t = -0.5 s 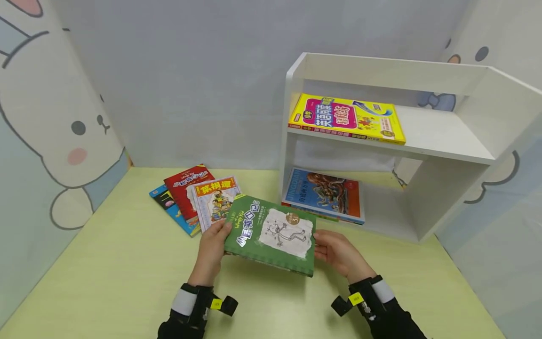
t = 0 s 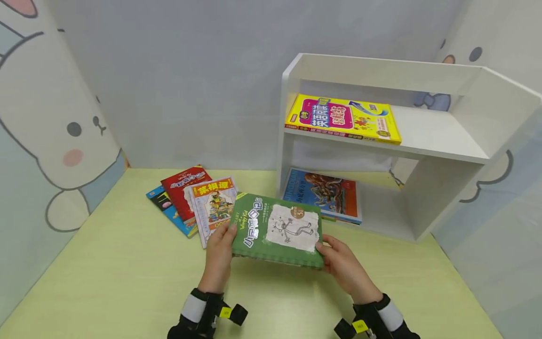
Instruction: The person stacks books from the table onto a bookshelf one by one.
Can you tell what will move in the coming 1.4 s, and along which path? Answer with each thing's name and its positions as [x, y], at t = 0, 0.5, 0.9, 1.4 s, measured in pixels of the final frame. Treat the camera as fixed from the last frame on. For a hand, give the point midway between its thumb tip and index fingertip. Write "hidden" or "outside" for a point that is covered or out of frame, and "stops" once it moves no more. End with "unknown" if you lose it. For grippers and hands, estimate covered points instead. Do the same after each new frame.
green book with cartoon drawing: [277, 229] [286, 219] [304, 205] [331, 167]
left hand: [240, 222] [248, 211] [258, 198] [278, 157]
right hand: [318, 238] [332, 230] [359, 212] [393, 176]

